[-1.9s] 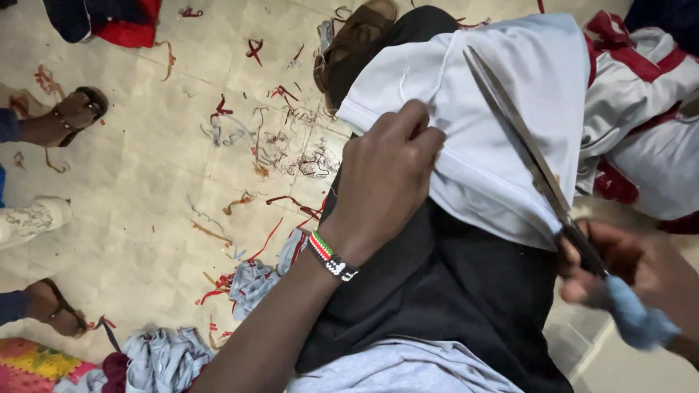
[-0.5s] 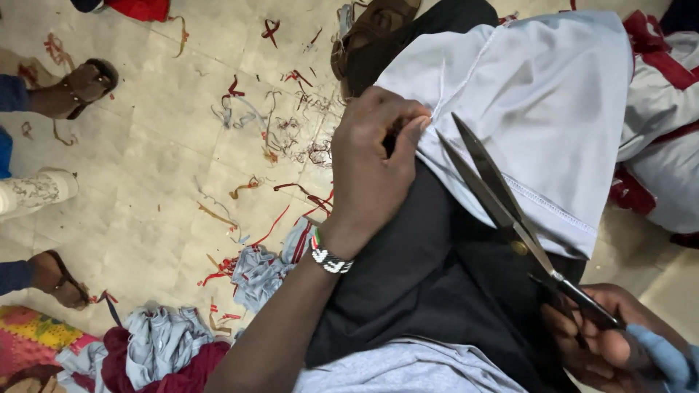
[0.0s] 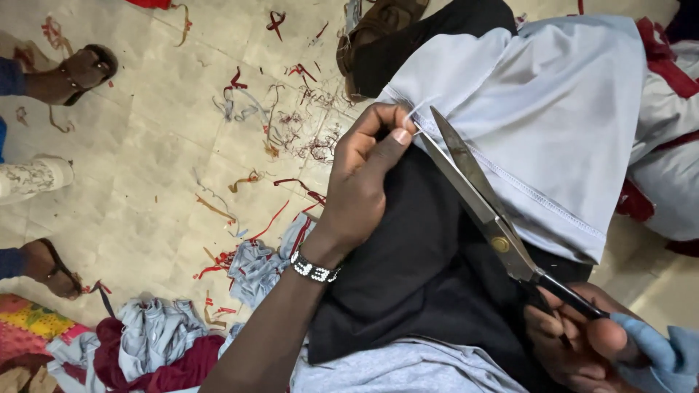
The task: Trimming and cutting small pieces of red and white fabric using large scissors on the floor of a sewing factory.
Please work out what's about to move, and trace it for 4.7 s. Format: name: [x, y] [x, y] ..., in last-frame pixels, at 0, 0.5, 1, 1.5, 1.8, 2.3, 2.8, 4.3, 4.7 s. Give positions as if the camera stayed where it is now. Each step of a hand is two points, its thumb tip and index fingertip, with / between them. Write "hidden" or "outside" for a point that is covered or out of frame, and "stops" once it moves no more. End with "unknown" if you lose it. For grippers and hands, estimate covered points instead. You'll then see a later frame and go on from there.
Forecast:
large scissors with blue-wrapped handle: [505, 242] [490, 240] [553, 236] [528, 246] [524, 247] [527, 265] [513, 266] [506, 271] [498, 264]
white fabric piece with red cuff: [530, 126] [525, 125] [534, 121] [532, 122] [529, 124] [529, 122] [521, 127] [521, 142] [526, 138]
left hand: [403, 129]/[410, 131] [397, 139]/[400, 146] [411, 118]/[442, 92] [412, 118]/[421, 125] [425, 126]/[447, 114] [418, 122]/[421, 134] [427, 114]/[425, 120] [419, 135]/[420, 137] [425, 143]/[428, 143]
right hand: [567, 304]/[560, 331] [546, 323]/[542, 327] [624, 339]/[572, 319] [614, 349]/[558, 339] [612, 346]/[566, 336] [621, 376]/[570, 358] [609, 369]/[566, 359] [596, 375]/[562, 372] [598, 380]/[548, 361]

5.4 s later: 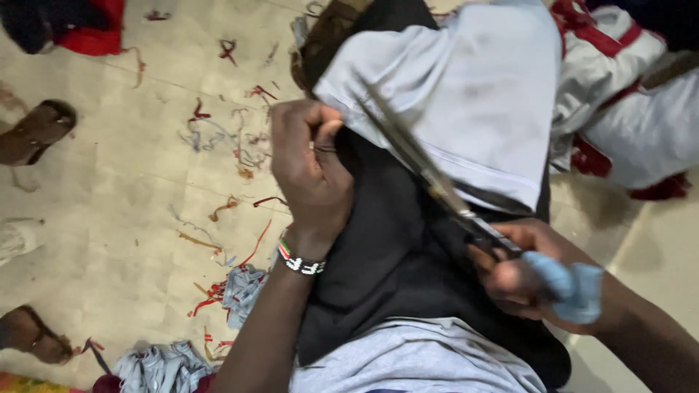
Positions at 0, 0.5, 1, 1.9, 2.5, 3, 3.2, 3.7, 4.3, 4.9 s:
large scissors with blue-wrapped handle: [446, 196] [489, 170] [452, 159] [691, 100] outside outside outside outside outside [403, 79]
white fabric piece with red cuff: [459, 98] [459, 98] [460, 92] [550, 73] [605, 86] [598, 101] [588, 97] [560, 97] [536, 39] [331, 39]
left hand: [324, 118]/[334, 125] [267, 121]/[265, 136] [334, 100]/[343, 103] [467, 126]/[465, 88] [495, 100]/[506, 96] [558, 111]/[566, 117] [581, 116]/[568, 114] [579, 105]/[568, 125] outside [326, 71]/outside
right hand: [495, 280]/[492, 269] [516, 261]/[523, 238] [497, 225]/[489, 224] [655, 77]/[676, 79] outside [674, 36]/[695, 49] [637, 46]/[665, 52] [594, 43]/[623, 46] outside [433, 136]/[438, 141]

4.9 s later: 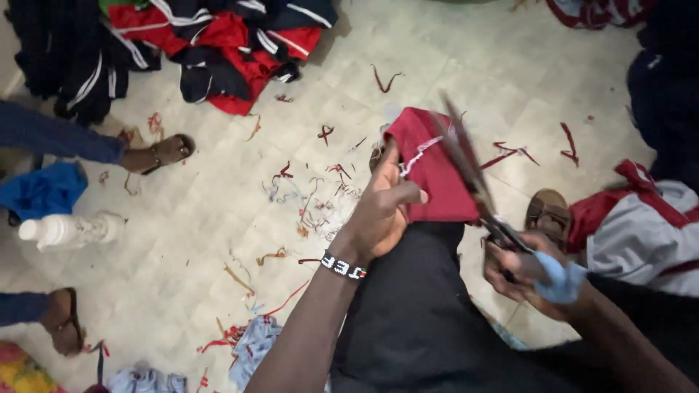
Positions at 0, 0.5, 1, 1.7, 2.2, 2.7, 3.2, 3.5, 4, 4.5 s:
large scissors with blue-wrapped handle: [483, 207] outside outside outside outside outside outside outside outside outside
white fabric piece with red cuff: [431, 164] [617, 32] [646, 25] [590, 11] [596, 10] outside outside outside outside outside
left hand: [431, 191]/[420, 124] outside outside [613, 2]/[596, 3] outside outside [583, 11]/outside [596, 18]/outside [591, 11]/[583, 1] [602, 15]/outside
right hand: [502, 260]/[503, 264] [607, 73]/[650, 58] [642, 16]/[679, 22] [616, 35]/[644, 24] [648, 21]/[695, 6] [643, 21]/[675, 19] [677, 12]/outside [606, 40]/[645, 32] [656, 24]/[684, 17] [659, 38]/[686, 28]

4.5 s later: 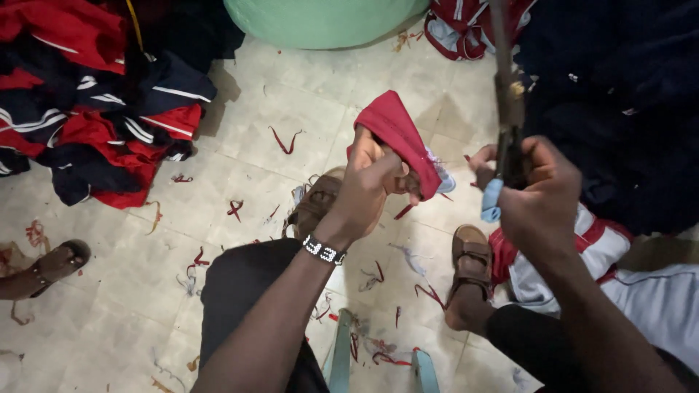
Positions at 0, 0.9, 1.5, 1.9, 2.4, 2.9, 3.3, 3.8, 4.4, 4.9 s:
large scissors with blue-wrapped handle: [510, 98] [452, 390] outside outside outside outside outside outside outside outside
white fabric piece with red cuff: [402, 142] [245, 349] [291, 363] [282, 387] [264, 364] [290, 375] [303, 379] [321, 381] [303, 375] [318, 363]
left hand: [407, 162]/[403, 137] [283, 387]/[253, 328] outside/[286, 323] outside/[286, 362] outside/[249, 304] outside/[295, 328] outside/[319, 335] outside/[337, 368] outside/[316, 322] outside/[310, 314]
right hand: [472, 169]/[492, 162] outside outside outside outside outside outside outside outside outside

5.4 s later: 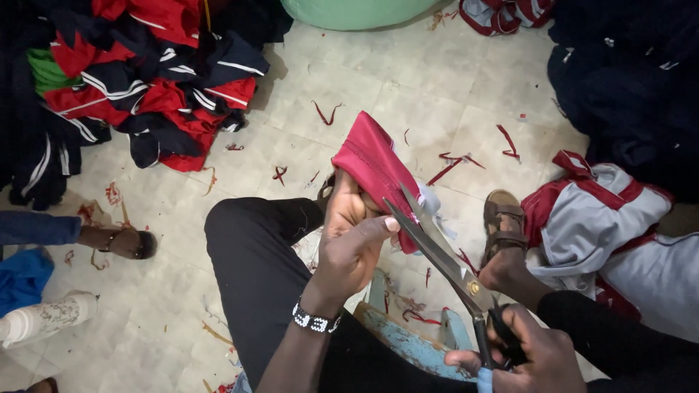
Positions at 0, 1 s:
large scissors with blue-wrapped handle: [471, 289] [455, 200]
white fabric piece with red cuff: [384, 175] [397, 227]
left hand: [395, 216]/[372, 145] [415, 252]/[392, 212]
right hand: [449, 360]/[499, 351] [420, 265]/[452, 255]

